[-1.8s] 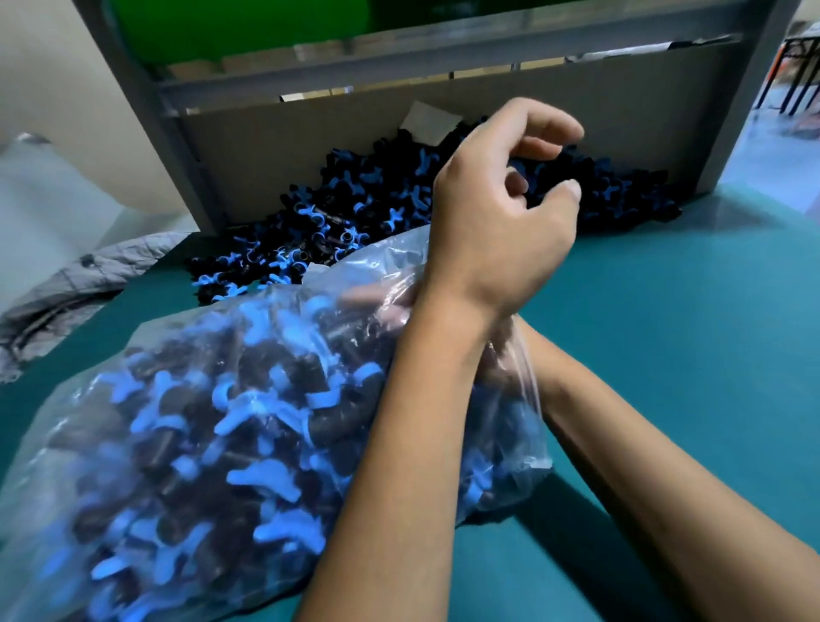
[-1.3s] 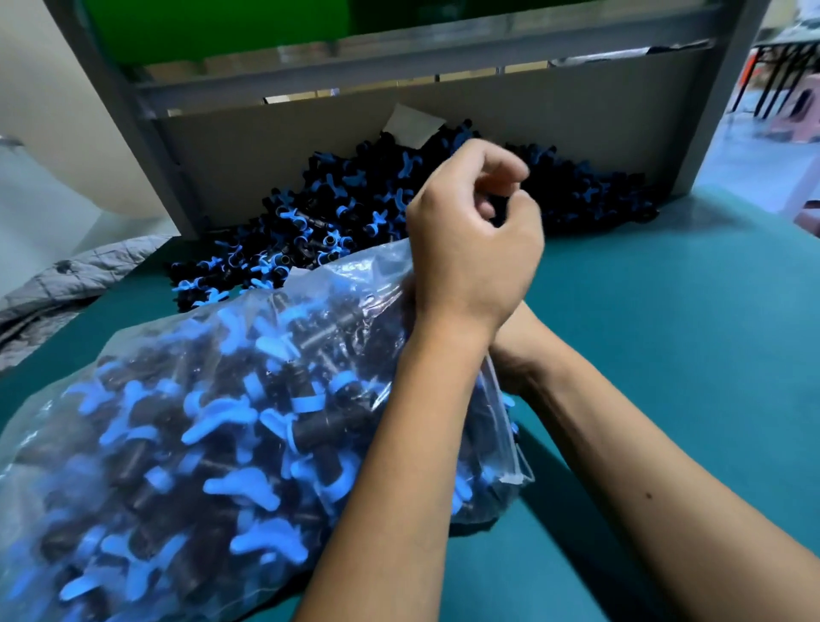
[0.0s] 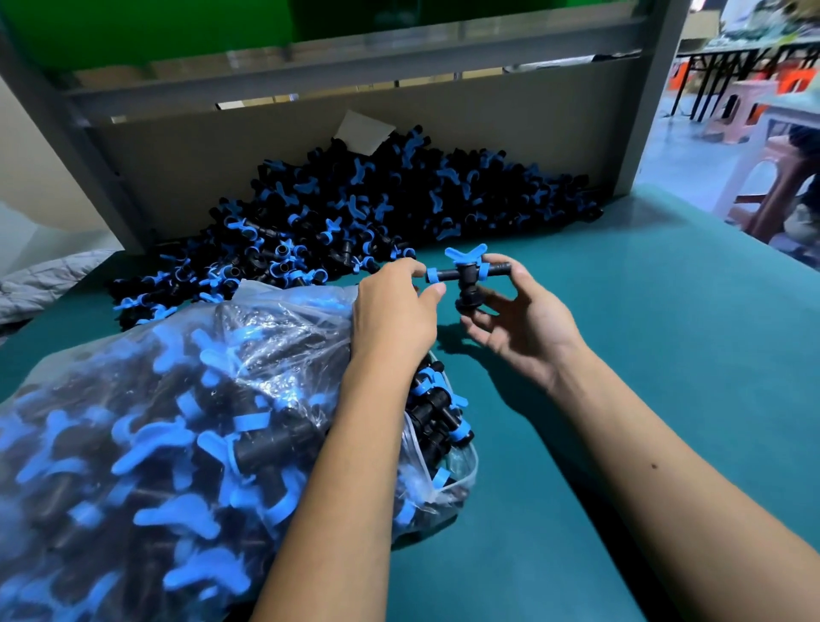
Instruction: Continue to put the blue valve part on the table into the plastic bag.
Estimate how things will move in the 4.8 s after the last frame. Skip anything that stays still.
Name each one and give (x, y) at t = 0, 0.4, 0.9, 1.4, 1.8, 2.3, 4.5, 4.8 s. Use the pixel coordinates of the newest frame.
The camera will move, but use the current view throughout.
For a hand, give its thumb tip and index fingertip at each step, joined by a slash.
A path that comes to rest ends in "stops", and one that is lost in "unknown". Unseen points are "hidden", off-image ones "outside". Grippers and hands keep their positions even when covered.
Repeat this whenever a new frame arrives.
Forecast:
black and blue valve: (468, 274) (467, 275) (469, 285) (475, 282) (471, 276) (459, 253) hidden hidden
left hand: (438, 278)/(424, 265) (444, 281)/(422, 277) (459, 292)/(437, 277) (456, 280)/(436, 277) (450, 266)/(437, 272) (446, 231)/(436, 259) (406, 283)/(417, 291) (409, 284)/(418, 281)
right hand: (506, 263)/(482, 260) (493, 256)/(471, 266) (482, 269)/(472, 274) (489, 274)/(482, 273) (509, 264)/(513, 272) (473, 275)/(466, 284) (419, 255)/(418, 244) (463, 301)/(461, 295)

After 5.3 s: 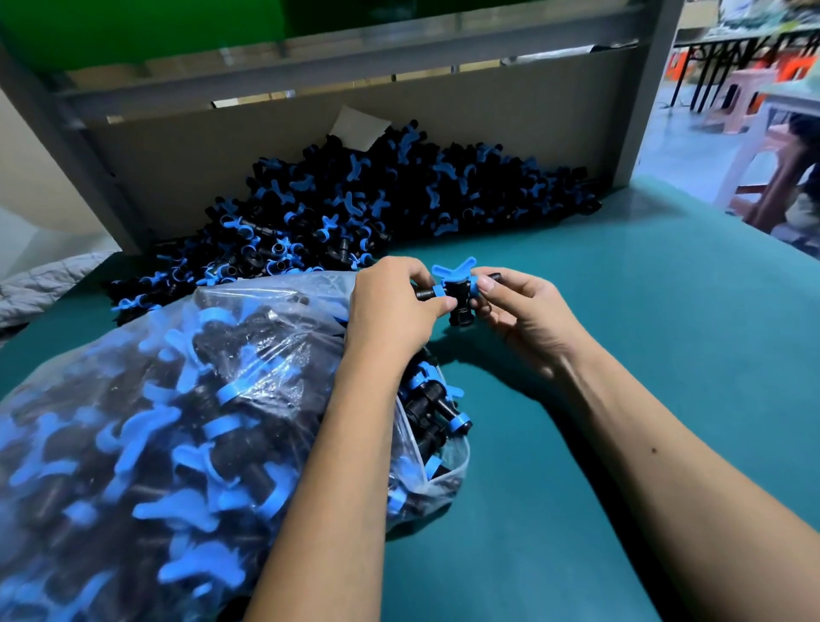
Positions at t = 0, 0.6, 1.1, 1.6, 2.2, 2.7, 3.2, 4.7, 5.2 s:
clear plastic bag of valves: (202, 446) (202, 446) (202, 446) (202, 446) (182, 467) (185, 463) (191, 456) (203, 451) (203, 451)
black and blue valve: (460, 289) (463, 280) (455, 263) (460, 259) hidden hidden hidden hidden hidden
left hand: (452, 297)/(435, 292) (458, 277)/(441, 275) (440, 262)/(424, 273) (423, 205)/(423, 234) (463, 179)/(464, 168) (504, 192)/(503, 185) (478, 196)/(484, 195) (417, 257)/(430, 256) unknown
right hand: (479, 282)/(470, 277) (490, 274)/(484, 272) (492, 264)/(490, 273) (482, 275)/(469, 291) (409, 349)/(411, 366) unknown

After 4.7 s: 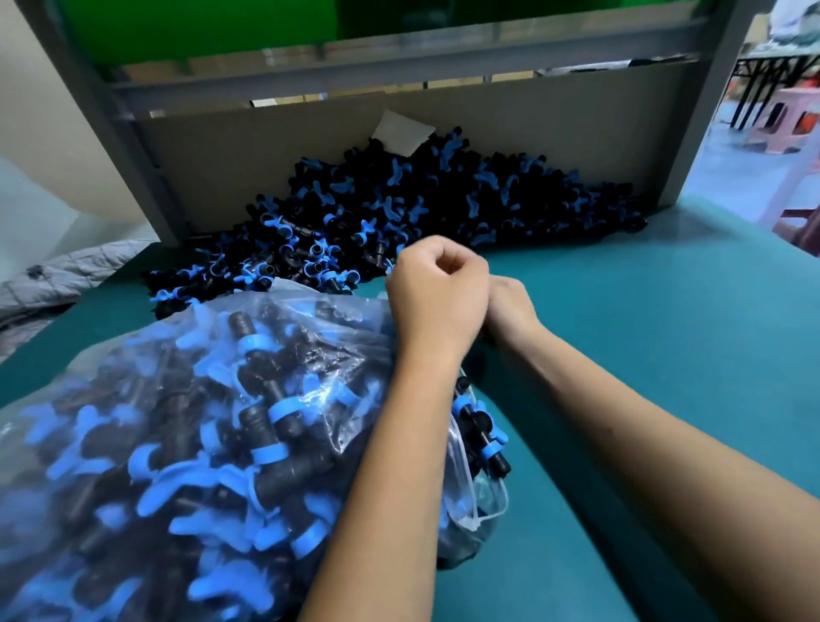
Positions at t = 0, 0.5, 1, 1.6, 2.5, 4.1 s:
black and blue valve: hidden hidden hidden (518, 296) (507, 283) hidden

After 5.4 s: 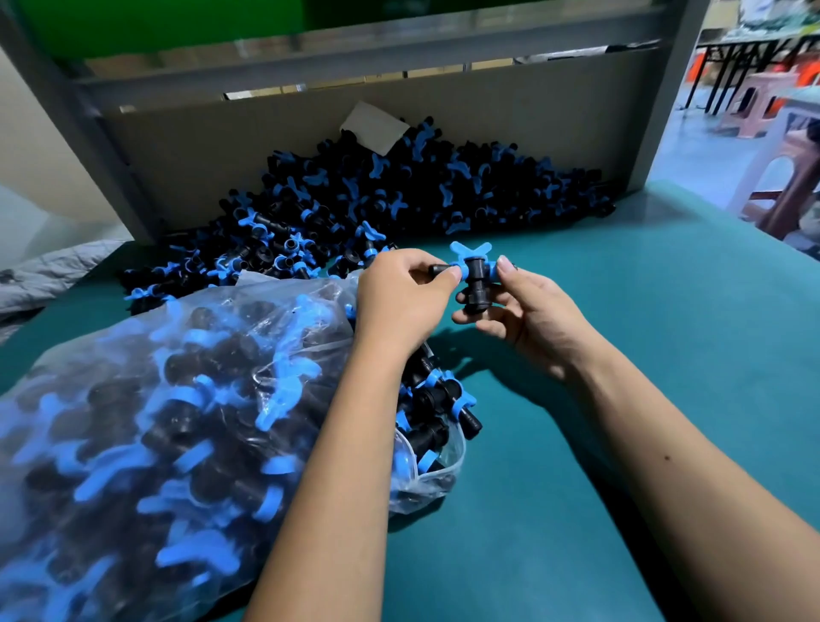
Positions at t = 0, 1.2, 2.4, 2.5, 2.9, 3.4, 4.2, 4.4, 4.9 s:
clear plastic bag of valves: (211, 449) (211, 449) (180, 449) (184, 451) (203, 443) stops
black and blue valve: (475, 272) (457, 277) hidden hidden hidden hidden hidden hidden hidden
black and blue valve: hidden hidden hidden hidden hidden (425, 299) (470, 293) (475, 293) (480, 272)
left hand: (453, 265)/(453, 273) (452, 252)/(438, 270) (460, 184)/(461, 173) (437, 183)/(443, 172) (386, 203)/(393, 214) (390, 209)/(396, 225) (470, 253)/(451, 256) (467, 279)/(456, 277) (467, 268)/(455, 269)
right hand: (498, 255)/(462, 272) (447, 292)/(466, 282) unknown

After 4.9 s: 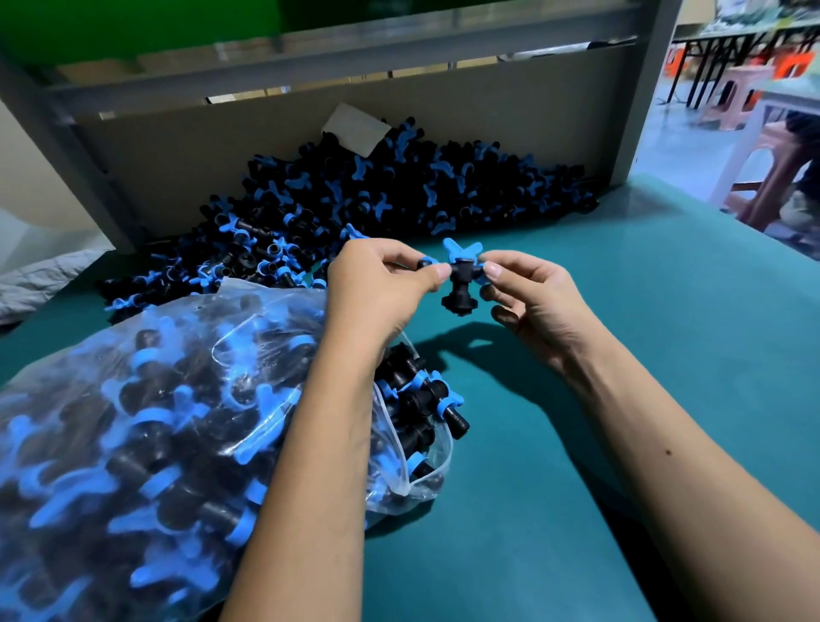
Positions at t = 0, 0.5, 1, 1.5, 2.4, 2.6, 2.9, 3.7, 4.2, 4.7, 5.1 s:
black and blue valve: hidden hidden hidden hidden hidden hidden hidden (463, 270) (446, 255) (453, 280) (445, 283)
left hand: (448, 268)/(436, 269) (440, 255)/(431, 276) (402, 175)/(415, 217) (430, 175)/(443, 181) (392, 254)/(388, 249) (390, 255)/(390, 247) (391, 254)/(391, 252) (457, 265)/(445, 283) (451, 282)/(433, 259) (456, 297)/(427, 274) (451, 295)/(425, 280)
right hand: (484, 269)/(483, 264) (500, 262)/(509, 259) (483, 268)/(455, 281) (385, 347)/(388, 358) unknown

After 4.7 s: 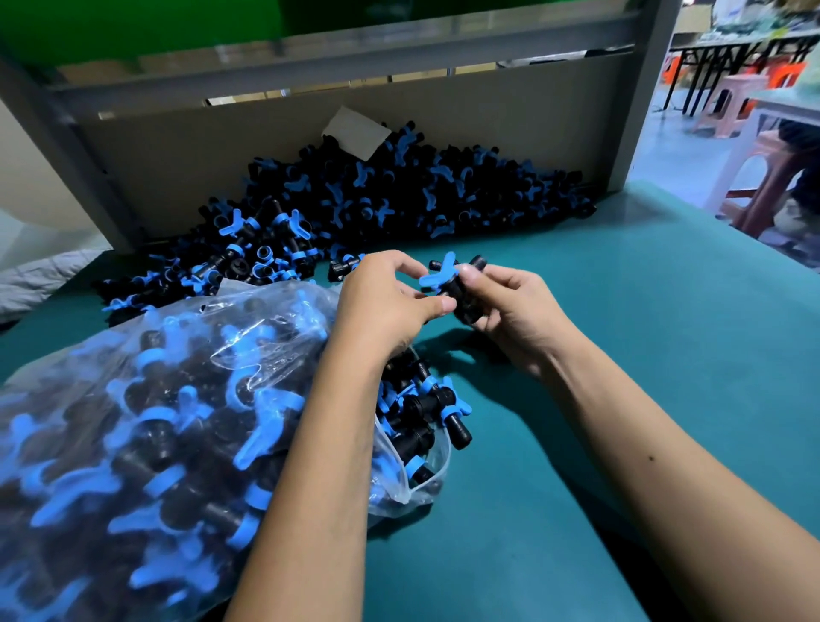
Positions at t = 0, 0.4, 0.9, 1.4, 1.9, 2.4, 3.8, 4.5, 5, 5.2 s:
black and blue valve: hidden hidden hidden hidden (499, 327) (499, 327) (445, 282) (450, 282) (435, 253) (436, 270)
left hand: (455, 301)/(427, 277) (450, 298)/(425, 283) (429, 256)/(421, 285) (372, 183)/(392, 209) (445, 174)/(450, 179) (382, 194)/(392, 217) (435, 277)/(422, 274) (431, 276)/(423, 270) (417, 245)/(415, 270) (429, 244)/(427, 282)
right hand: (459, 269)/(446, 279) (449, 279)/(440, 284) (440, 304)/(450, 279) (462, 274)/(446, 288) (361, 343)/(375, 348) (360, 347)/(355, 349) (473, 288)/(468, 271) (464, 285)/(458, 279) (462, 266)/(476, 277) (438, 285)/(452, 274)

